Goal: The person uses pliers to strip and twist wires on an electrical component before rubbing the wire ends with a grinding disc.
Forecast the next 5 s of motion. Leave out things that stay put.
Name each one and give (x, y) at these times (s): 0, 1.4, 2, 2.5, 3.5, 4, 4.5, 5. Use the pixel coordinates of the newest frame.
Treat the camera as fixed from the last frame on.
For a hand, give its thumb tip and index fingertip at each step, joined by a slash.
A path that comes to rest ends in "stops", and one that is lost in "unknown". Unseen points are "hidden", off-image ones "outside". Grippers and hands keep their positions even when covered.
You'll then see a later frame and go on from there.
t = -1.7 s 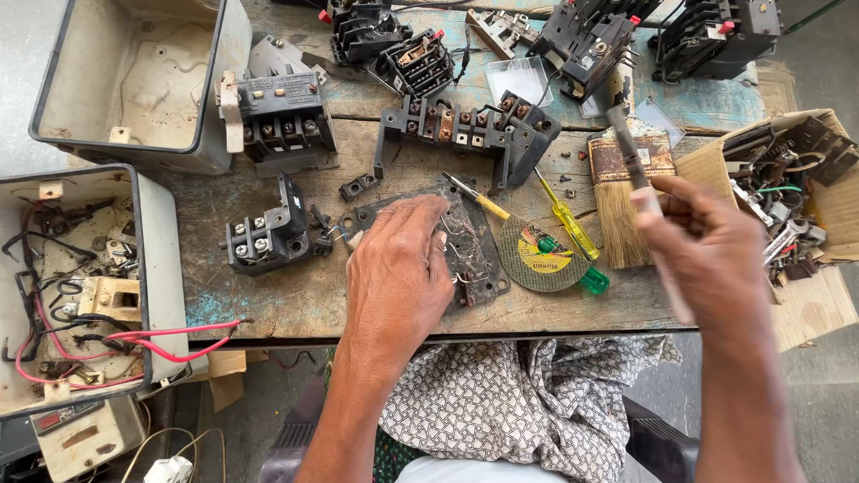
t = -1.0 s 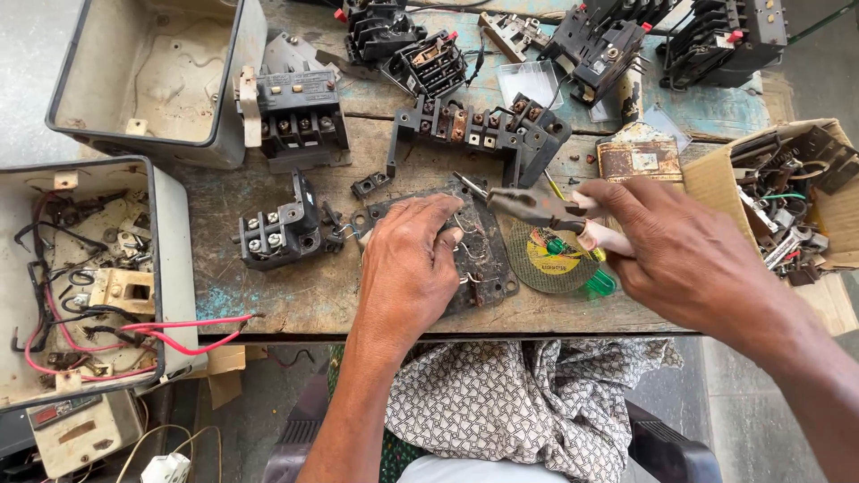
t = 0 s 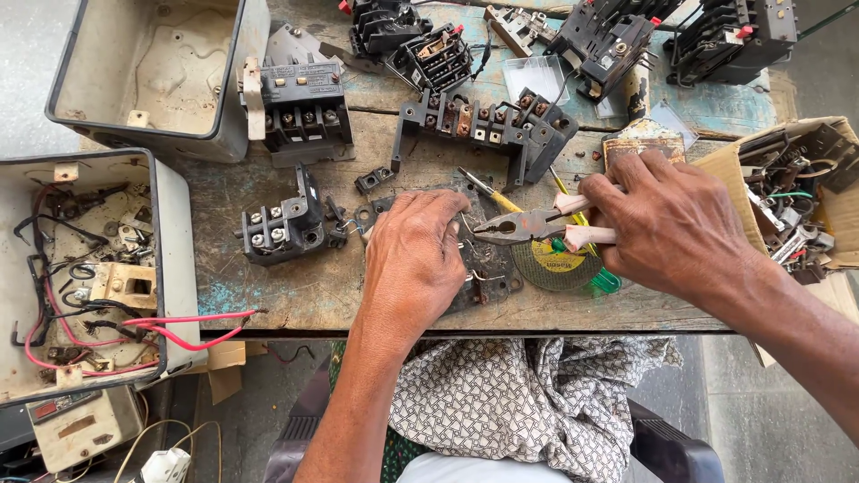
pliers with pale pink handles: (553, 224) (556, 215) (555, 217) (557, 219) (555, 209) (554, 206) (552, 199) (555, 194)
right hand: (603, 225)/(602, 196) (599, 224)/(587, 173) (605, 224)/(588, 179) (610, 230)/(596, 188) (595, 215)/(589, 171) (592, 213)/(590, 168) (582, 204)/(586, 159) (590, 166)/(579, 140)

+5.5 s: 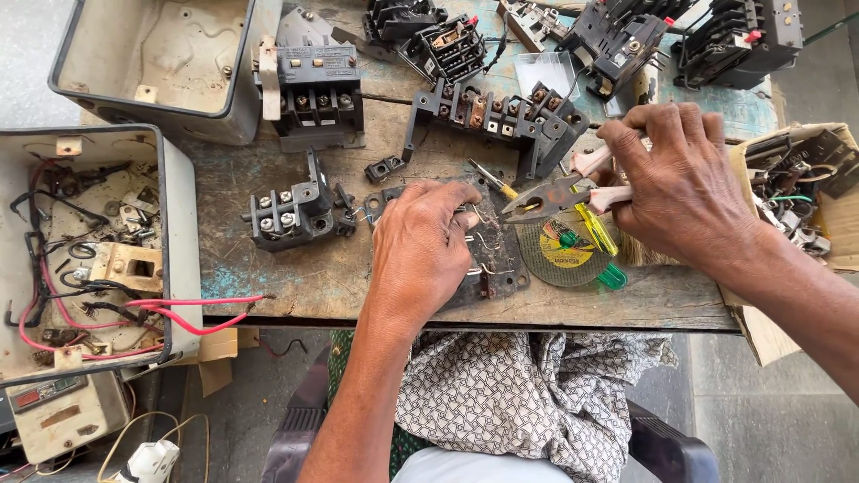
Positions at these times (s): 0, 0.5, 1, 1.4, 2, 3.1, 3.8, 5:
pliers with pale pink handles: (574, 192) (563, 199) (563, 205) (568, 203) (568, 197) (594, 211) (578, 233) (578, 212)
left hand: (463, 222)/(475, 197) (465, 220)/(475, 196) (462, 222)/(479, 203) (461, 219)/(477, 198) (466, 214)/(477, 198) (462, 225)/(480, 196) (470, 225)/(486, 213) (470, 227)/(482, 208)
right hand: (623, 194)/(610, 132) (591, 200)/(607, 151) (610, 216)/(597, 172) (606, 216)/(587, 171) (604, 199)/(600, 145) (622, 248)/(613, 233) (596, 271)/(592, 262) (617, 243)/(604, 179)

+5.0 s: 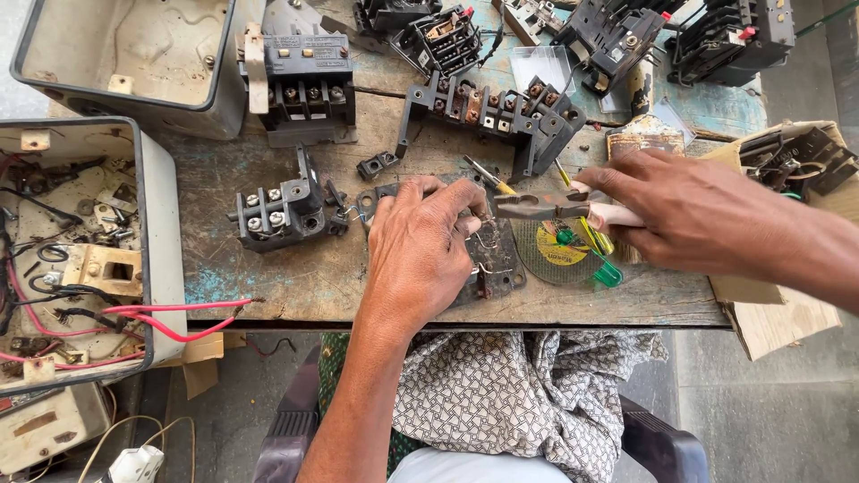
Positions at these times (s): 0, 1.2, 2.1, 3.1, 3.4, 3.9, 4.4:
pliers with pale pink handles: (574, 209) (560, 211) (571, 203) (568, 209) (571, 228) (556, 240) (557, 240)
left hand: (468, 226)/(480, 207) (466, 225)/(479, 209) (464, 224)/(478, 208) (470, 224)/(480, 208) (466, 243)/(474, 233) (473, 248)/(480, 232) (472, 244)/(473, 228)
right hand: (613, 241)/(600, 175) (593, 213)/(593, 175) (605, 216)/(579, 161) (618, 230)/(591, 167) (615, 248)/(598, 183) (586, 253)/(591, 198) (586, 253)/(594, 204)

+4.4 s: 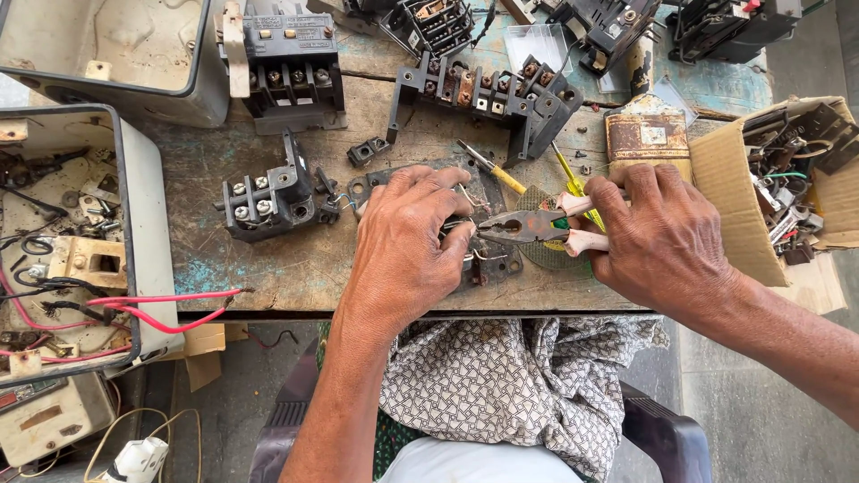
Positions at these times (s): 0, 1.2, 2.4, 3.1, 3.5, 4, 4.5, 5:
pliers with pale pink handles: (554, 225) (555, 221) (566, 225) (592, 230) (584, 255) (577, 266) (568, 277) (594, 252)
left hand: (465, 231)/(466, 215) (460, 229)/(469, 222) (460, 236)/(467, 229) (471, 251)/(480, 234) (471, 250)/(480, 233) (474, 250)/(478, 231) (471, 248)/(470, 235) (473, 252)/(474, 237)
right hand: (583, 238)/(591, 187) (587, 229)/(592, 176) (591, 230)/(605, 173) (626, 254)/(634, 237) (595, 296)/(620, 298) (588, 303)/(605, 310) (570, 313)/(591, 327) (619, 300)/(618, 265)

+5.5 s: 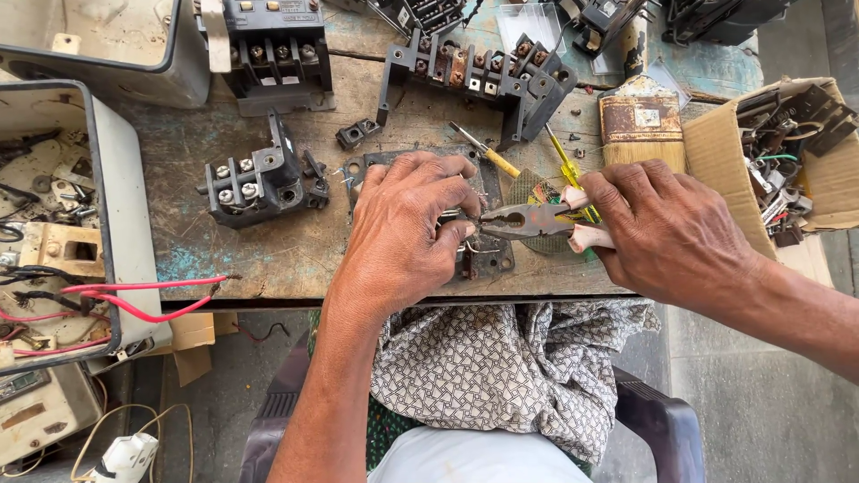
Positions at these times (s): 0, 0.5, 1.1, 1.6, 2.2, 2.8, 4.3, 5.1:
pliers with pale pink handles: (558, 220) (557, 218) (567, 226) (566, 249) (561, 250) (588, 230) (565, 244) (555, 243)
left hand: (466, 235)/(469, 217) (464, 234)/(470, 217) (468, 237)/(469, 219) (467, 235)/(471, 217) (460, 235)/(472, 218) (466, 239)/(473, 220) (462, 263)/(469, 246) (447, 259)/(469, 251)
right hand: (596, 242)/(595, 175) (598, 226)/(593, 187) (599, 259)/(587, 216) (574, 287)/(589, 290) (583, 284)/(590, 290) (608, 269)/(603, 221) (623, 263)/(593, 199) (608, 244)/(591, 197)

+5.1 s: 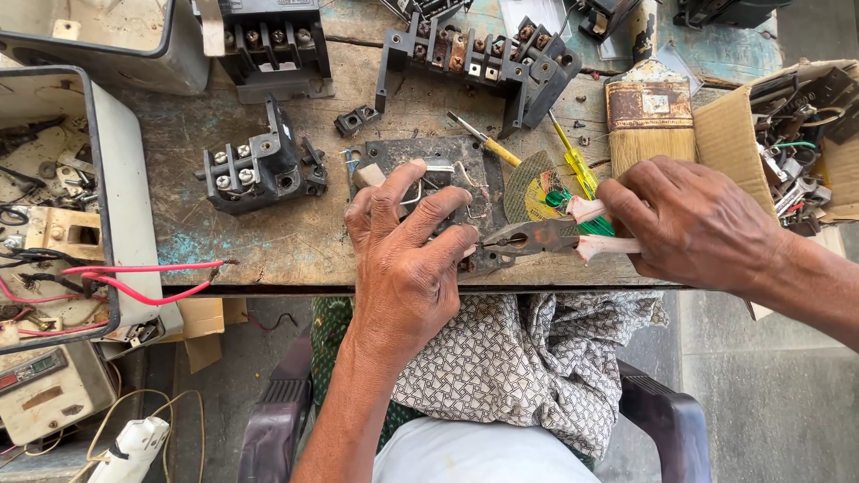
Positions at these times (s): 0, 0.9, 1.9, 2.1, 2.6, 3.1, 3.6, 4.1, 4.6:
pliers with pale pink handles: (564, 235) (563, 230) (573, 239) (577, 249) (583, 270) (588, 245) (575, 282) (569, 283) (586, 242)
right hand: (618, 236)/(601, 187) (628, 224)/(604, 185) (632, 256)/(623, 213) (624, 267)/(615, 235) (626, 301)/(628, 307) (627, 283)/(619, 229) (589, 329)/(595, 323) (601, 322)/(598, 332) (646, 279)/(613, 207)

